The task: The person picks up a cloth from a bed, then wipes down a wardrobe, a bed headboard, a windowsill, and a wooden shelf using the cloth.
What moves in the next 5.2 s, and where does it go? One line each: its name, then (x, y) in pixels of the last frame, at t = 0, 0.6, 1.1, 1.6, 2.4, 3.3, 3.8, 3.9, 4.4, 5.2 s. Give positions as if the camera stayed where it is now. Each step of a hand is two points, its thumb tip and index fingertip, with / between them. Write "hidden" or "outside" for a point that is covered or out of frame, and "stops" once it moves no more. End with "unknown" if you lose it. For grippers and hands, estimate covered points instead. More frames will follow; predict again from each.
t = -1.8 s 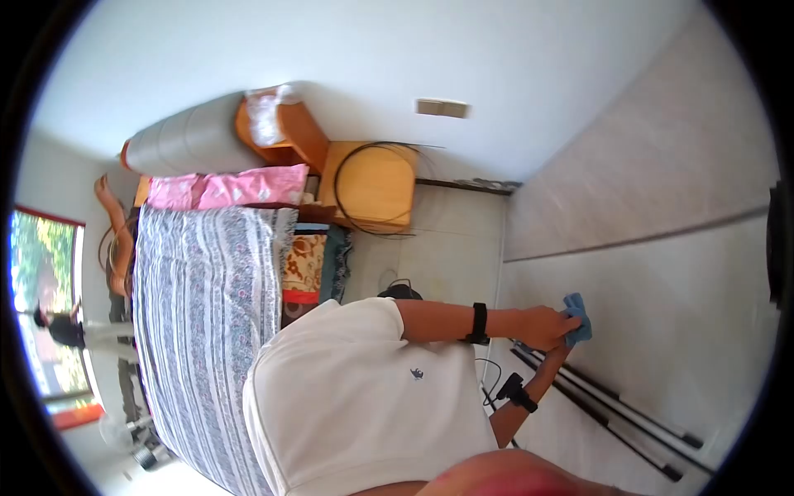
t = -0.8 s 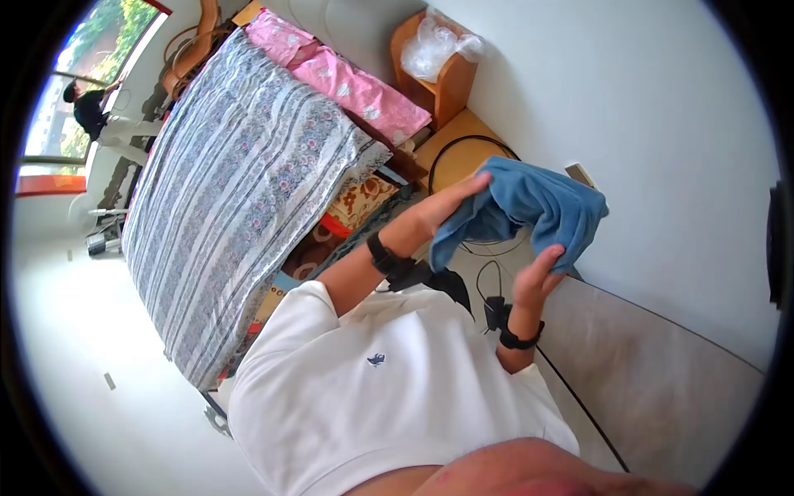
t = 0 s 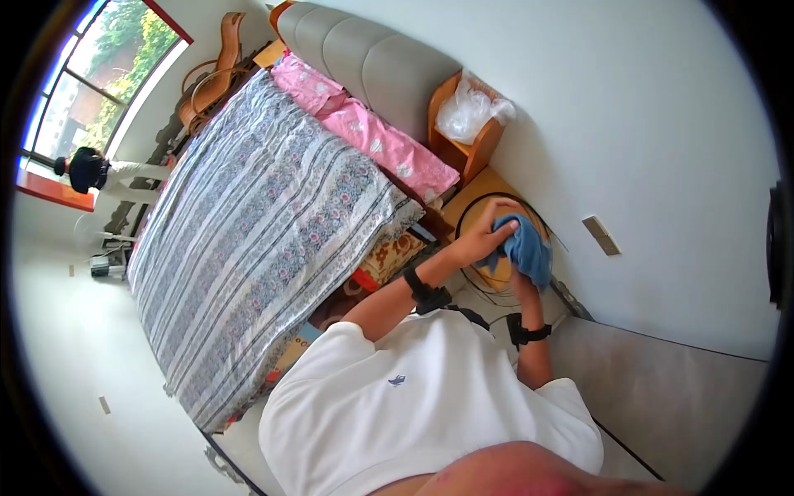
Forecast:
blue cloth: (524, 246) (414, 197) (403, 108) (406, 46) (371, 28) (387, 54) (391, 58) (394, 51) (382, 56) (393, 54)
left hand: (517, 230)/(525, 216) (403, 200)/(422, 193) (390, 143)/(399, 127) (416, 66)/(414, 51) (371, 34)/(361, 28) outside (287, 32)/(295, 32) (338, 23)/(348, 16) (401, 62)/(387, 50) (415, 63)/(401, 51)
right hand: (510, 252)/(513, 240) (420, 209)/(441, 181) (392, 120)/(407, 105) (417, 81)/(419, 60) (361, 48)/(365, 34) (382, 71)/(390, 49) (390, 75)/(391, 50) (382, 72)/(385, 47) (383, 69)/(383, 54) (397, 78)/(398, 67)

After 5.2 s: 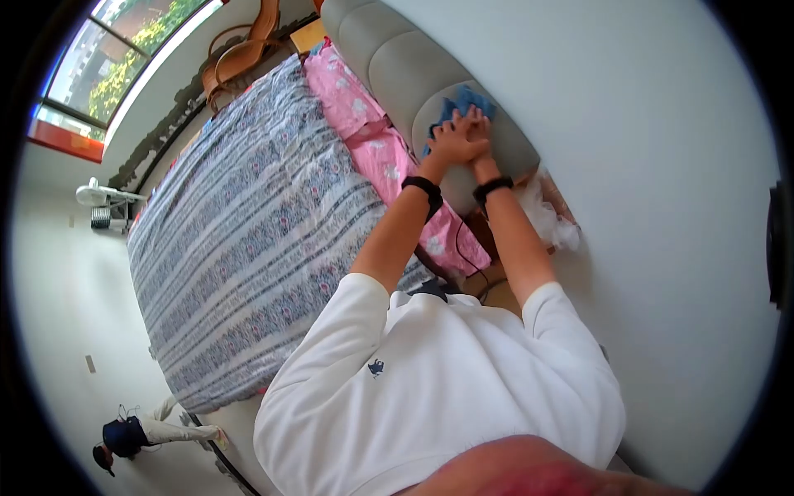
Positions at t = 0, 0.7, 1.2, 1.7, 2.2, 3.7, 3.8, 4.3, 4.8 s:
blue cloth: (459, 114) (422, 338) (383, 383) (336, 387) (337, 368) (299, 374) (295, 388) (231, 388) (210, 408)
striped floral bedsheet: (242, 229) (242, 229) (242, 229) (258, 324) (278, 313) (253, 307) (246, 311) (210, 339) (187, 351)
left hand: (486, 144)/(471, 115) (425, 348)/(417, 325) (382, 391)/(365, 370) (326, 384)/(311, 367) (319, 358)/(328, 357) (290, 368)/(277, 362) (287, 377)/(276, 368) (229, 386)/(220, 384) (210, 412)/(205, 402)
right hand: (456, 144)/(460, 128) (433, 337)/(421, 323) (394, 380)/(383, 372) (398, 329)/(394, 318) (422, 281)/(443, 272) (293, 338)/(290, 323) (292, 353)/(293, 338) (233, 385)/(231, 370) (212, 393)/(214, 383)

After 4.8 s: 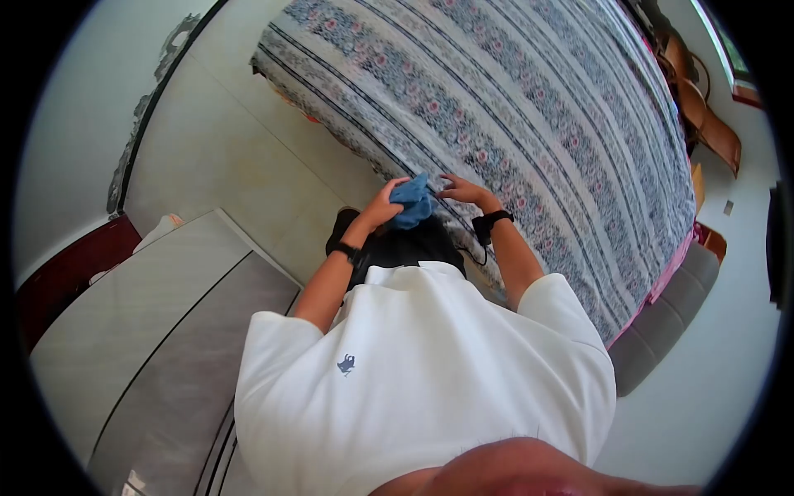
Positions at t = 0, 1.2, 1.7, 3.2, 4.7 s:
blue cloth: (412, 201) (214, 25) outside hidden hidden
striped floral bedsheet: (509, 124) (682, 84) stops
left hand: (402, 203)/(411, 176) (200, 27)/(207, 22) unknown
right hand: (439, 189)/(441, 170) outside outside unknown

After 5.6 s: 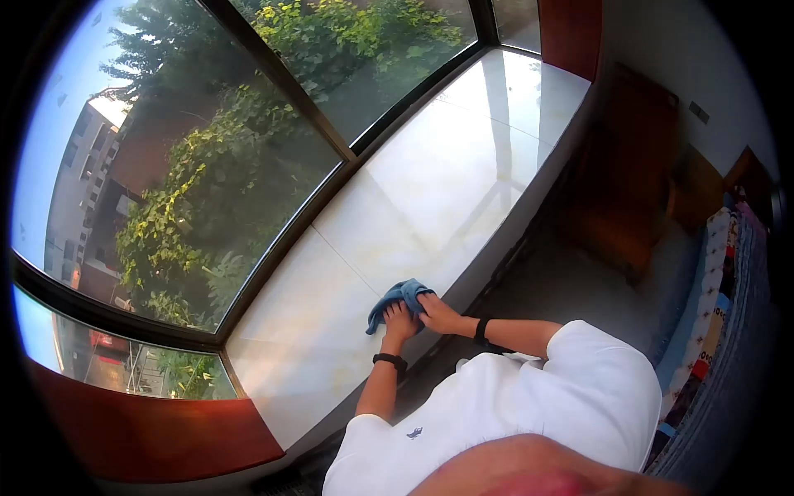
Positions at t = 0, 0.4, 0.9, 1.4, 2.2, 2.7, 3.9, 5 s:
blue cloth: (401, 300) (451, 241) (440, 258) (454, 251) (478, 213) (495, 167) (534, 129) (508, 157)
left hand: (418, 312)/(401, 295) (465, 262)/(461, 242) (450, 282)/(444, 260) (473, 269)/(467, 248) (488, 234)/(483, 218) (498, 182)/(489, 168) (539, 137)/(536, 126) (535, 169)/(499, 170)
right hand: (422, 310)/(417, 294) (459, 257)/(459, 247) (449, 281)/(451, 268) (472, 261)/(471, 251) (500, 227)/(496, 217) (509, 180)/(504, 168) (550, 149)/(546, 139) (533, 142)/(527, 132)

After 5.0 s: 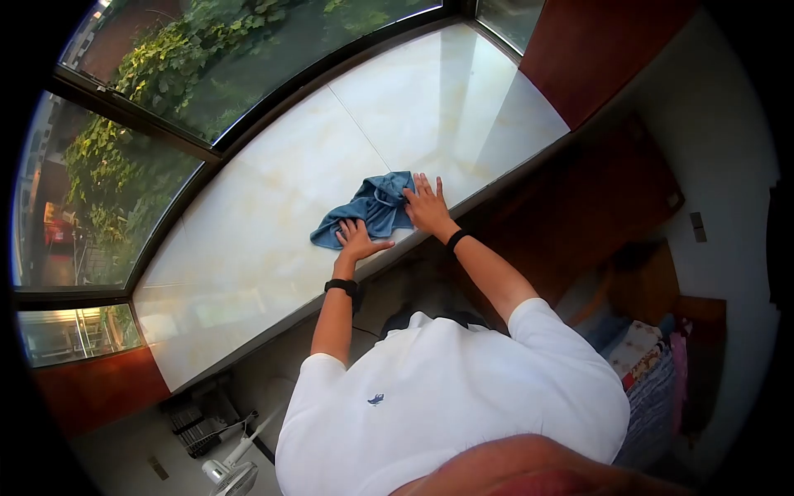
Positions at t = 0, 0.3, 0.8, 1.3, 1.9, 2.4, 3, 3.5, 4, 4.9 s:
blue cloth: (371, 208) (416, 157) (430, 81) (469, 38) (474, 73) (429, 155) (400, 195) (437, 180) (458, 150) (464, 53)
left hand: (399, 235)/(362, 212) (435, 167)/(400, 158) (444, 88)/(412, 76) (479, 40)/(456, 31) (490, 94)/(469, 80) (424, 191)/(411, 171) (366, 237)/(370, 224) (376, 230)/(372, 214) unknown
right hand: (415, 198)/(414, 182) (471, 142)/(487, 126) (489, 127)/(495, 106) (491, 124)/(495, 106) (491, 120)/(493, 103) (493, 134)/(494, 106) (372, 230)/(381, 194) (430, 197)/(470, 156) (468, 142)/(465, 118) (461, 43)/(463, 30)

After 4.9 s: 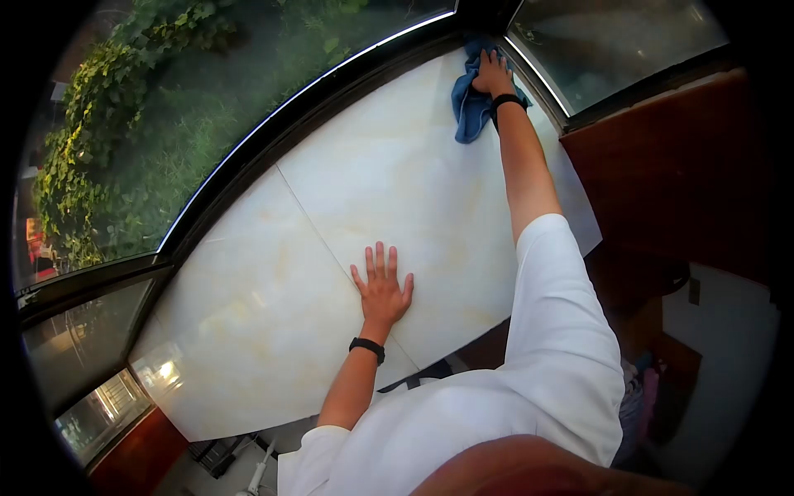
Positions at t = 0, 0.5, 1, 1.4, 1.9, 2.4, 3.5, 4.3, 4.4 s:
blue cloth: (479, 92) (448, 250) (331, 352) (258, 407) (299, 397) (373, 367) (244, 414) (288, 403) (287, 399)
left hand: (411, 274)/(395, 246) (409, 280)/(393, 253) (319, 356)/(312, 343) (254, 408)/(243, 403) (300, 388)/(276, 382) (364, 376)/(345, 358) (259, 434)/(252, 422) (291, 417)/(288, 394) (294, 415)/(288, 390)
right hand: (477, 77)/(480, 53) (450, 247)/(438, 219) (329, 354)/(309, 329) (260, 413)/(245, 413) (322, 397)/(302, 404) (376, 372)/(370, 360) (257, 422)/(240, 404) (298, 416)/(298, 408) (298, 414)/(301, 408)

